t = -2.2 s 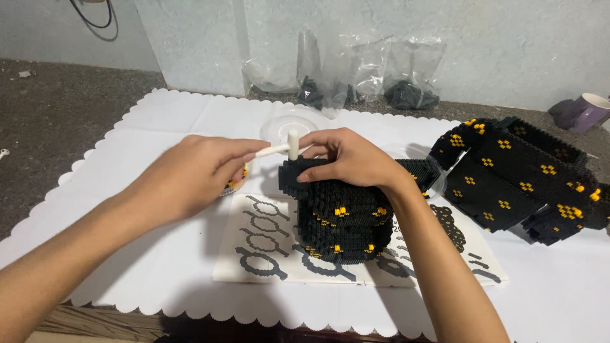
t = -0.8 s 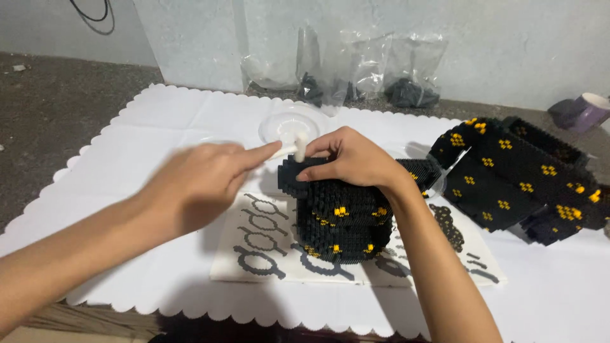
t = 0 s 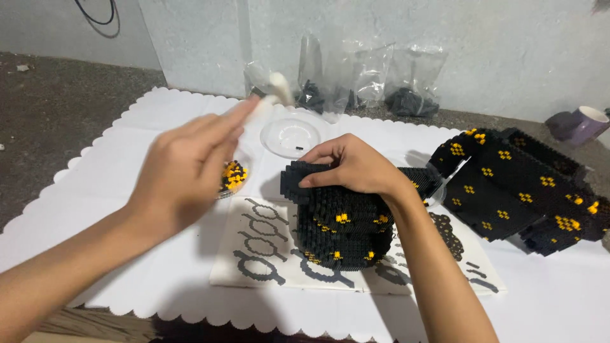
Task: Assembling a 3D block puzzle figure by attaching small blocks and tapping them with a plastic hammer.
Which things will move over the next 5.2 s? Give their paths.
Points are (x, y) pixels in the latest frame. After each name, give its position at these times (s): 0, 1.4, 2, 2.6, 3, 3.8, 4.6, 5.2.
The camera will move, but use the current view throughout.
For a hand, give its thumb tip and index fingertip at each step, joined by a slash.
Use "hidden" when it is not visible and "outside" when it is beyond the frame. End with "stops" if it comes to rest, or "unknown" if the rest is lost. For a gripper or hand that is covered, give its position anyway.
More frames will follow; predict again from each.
white plastic hammer: (273, 96) (255, 176) (241, 171) (241, 174) (244, 175) (243, 174) (240, 208) (234, 211)
black and yellow block figure head: (345, 215) (349, 208) (347, 210) (348, 211) (349, 212) (348, 212) (354, 209) (353, 206)
left hand: (242, 149)/(254, 154) (305, 163)/(277, 191) (302, 173)/(269, 185) (303, 173)/(268, 187) (295, 172)/(270, 187) (295, 174)/(272, 187) (306, 190)/(277, 204) (301, 180)/(275, 190)
right hand: (303, 185)/(295, 171) (434, 192)/(436, 171) (432, 194)/(433, 170) (423, 197)/(418, 182) (424, 198)/(419, 184) (425, 197)/(420, 183) (441, 203)/(440, 197) (435, 202)/(437, 190)

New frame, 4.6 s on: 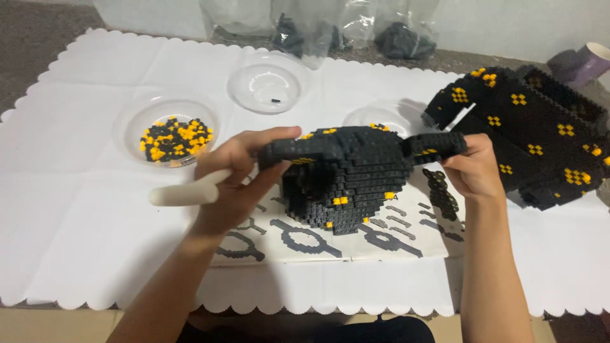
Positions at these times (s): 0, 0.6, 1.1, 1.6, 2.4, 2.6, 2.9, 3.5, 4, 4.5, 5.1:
white plastic hammer: (193, 191) (185, 194) (227, 243) (208, 209) (207, 213) (207, 216) (208, 221) (208, 221) (185, 177) (179, 126) (179, 111)
left hand: (283, 160)/(244, 181) (276, 146)/(243, 161) (273, 149)/(238, 186) (268, 141)/(236, 180) (268, 143)/(235, 181) (269, 144)/(237, 181) (269, 144)/(236, 183) (270, 147)/(236, 183) (269, 142)/(230, 181) (254, 126)/(213, 142) (259, 143)/(214, 143)
right hand: (444, 163)/(442, 156) (438, 162)/(440, 147) (437, 164)/(438, 149) (437, 164)/(437, 149) (448, 160)/(442, 144) (447, 160)/(444, 148) (446, 162)/(444, 151) (445, 163)/(443, 151) (442, 155)/(438, 137) (432, 143)/(432, 122) (311, 124)/(292, 104)

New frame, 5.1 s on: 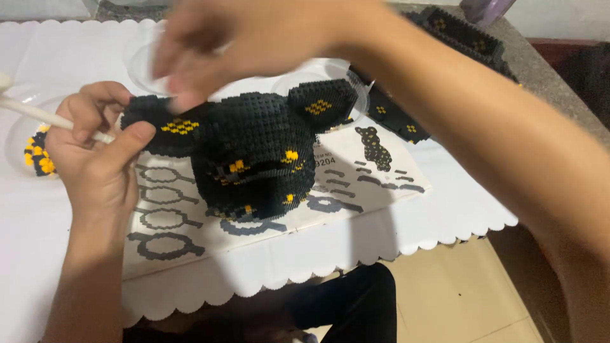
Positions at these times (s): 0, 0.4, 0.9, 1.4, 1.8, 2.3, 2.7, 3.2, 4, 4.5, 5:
white plastic hammer: (19, 107) (2, 100) outside (3, 94) outside (1, 97) outside (1, 94) (13, 111) (49, 159) (254, 219)
black and yellow block figure head: (254, 155) (252, 156) (254, 155) (254, 155) (242, 157) (240, 160) (244, 157) (229, 164) (209, 181) (184, 196) (255, 164)
left hand: (151, 128)/(89, 139) (158, 130)/(87, 139) (158, 134)/(86, 138) (155, 133)/(87, 138) (147, 131)/(112, 123) (154, 133)/(116, 128) (144, 134)/(69, 140) (143, 137)/(73, 145) (137, 184)/(68, 160) (147, 236)/(145, 184) (265, 207)/(260, 182)
right hand: (181, 96)/(161, 76) (144, 124)/(115, 95) (159, 130)/(121, 100) (145, 122)/(122, 104) (149, 123)/(130, 106) (157, 124)/(126, 95) (207, 126)/(179, 96) (153, 52)/(98, 19) (162, 69)/(74, 52) (145, 245)/(166, 139) (275, 220)/(287, 130)

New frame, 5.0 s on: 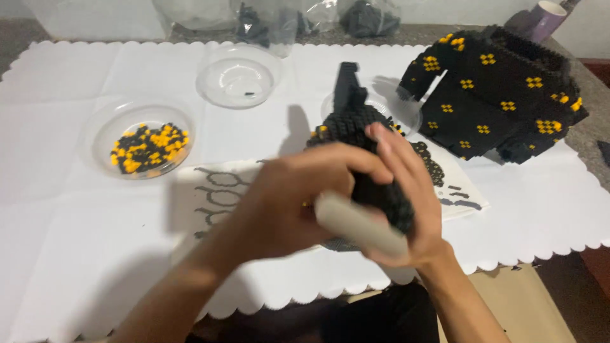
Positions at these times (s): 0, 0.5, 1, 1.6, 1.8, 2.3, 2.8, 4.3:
white plastic hammer: (357, 223) (397, 83) (405, 122) (378, 103) (390, 90) (415, 145) (405, 191) (392, 202)
black and yellow block figure head: (353, 171) (350, 158) (355, 157) (358, 155) (361, 154) (368, 155) (375, 158) (382, 150)
left hand: (367, 212)/(365, 188) (368, 79)/(385, 87) (358, 75)/(405, 67) (377, 59)/(393, 33) (366, 97)/(379, 55) (403, 92)/(418, 66) (398, 101)/(427, 86) (386, 106)/(407, 108)
right hand: (365, 227)/(380, 142) (363, 159)/(370, 130) (395, 149)/(393, 110) (407, 137)/(394, 79) (415, 133)/(413, 92) (413, 143)/(410, 95) (409, 167)/(408, 147) (392, 160)/(369, 115)

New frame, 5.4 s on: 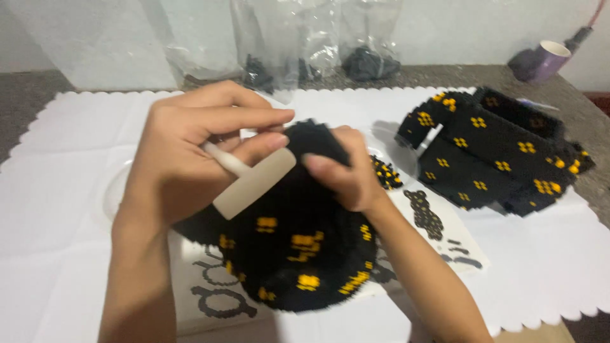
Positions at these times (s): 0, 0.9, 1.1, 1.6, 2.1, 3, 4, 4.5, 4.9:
white plastic hammer: (246, 175) (253, 165) (266, 166) (260, 166) (251, 173) (273, 152) (277, 188) (288, 218) (278, 208)
black and yellow block figure head: (300, 233) (306, 221) (299, 209) (289, 205) (280, 206) (266, 212) (259, 227) stops
left hand: (283, 136)/(288, 110) (253, 171)/(278, 155) (263, 171)/(270, 144) (254, 170)/(269, 149) (249, 176)/(265, 172) (262, 125)/(277, 115) (260, 133)/(253, 154) (234, 159)/(244, 172) (250, 140)/(261, 144)
right hand: (312, 159)/(317, 161) (350, 119)/(300, 99) (343, 109)/(321, 104) (327, 118)/(312, 118) (303, 122)/(291, 128) (313, 111)/(300, 134) (290, 169)/(274, 148) (286, 174)/(270, 163) (286, 175)/(266, 158)

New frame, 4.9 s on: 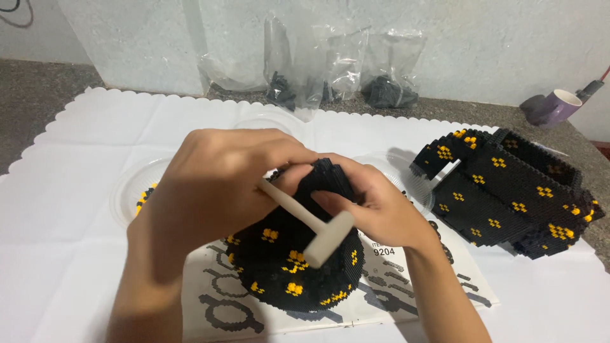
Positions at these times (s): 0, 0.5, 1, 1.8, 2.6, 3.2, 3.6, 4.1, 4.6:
white plastic hammer: (319, 229) (288, 114) (336, 145) (319, 131) (331, 130) (358, 164) (341, 153) (311, 111) (370, 237)
black and yellow block figure head: (294, 246) (291, 236) (304, 245) (312, 246) (318, 251) (325, 252) (322, 250) (321, 252) (336, 273)
small black block strip: hidden (314, 133) (333, 133) (364, 133) (361, 133) (365, 137) (367, 136) (368, 134) (415, 172)
left hand: (301, 161)/(307, 165) (307, 133)/(316, 114) (332, 147)/(348, 124) (356, 141)/(358, 122) (351, 133)/(346, 129) (354, 142)/(368, 124) (346, 143)/(364, 137) (352, 135)/(362, 130) (363, 226)/(365, 211)
right hand: (320, 195)/(302, 178) (323, 163)/(319, 130) (354, 145)/(345, 139) (363, 145)/(370, 130) (361, 144)/(364, 129) (363, 149)/(367, 136) (363, 148)/(361, 137) (373, 135)/(365, 129) (421, 173)/(409, 168)

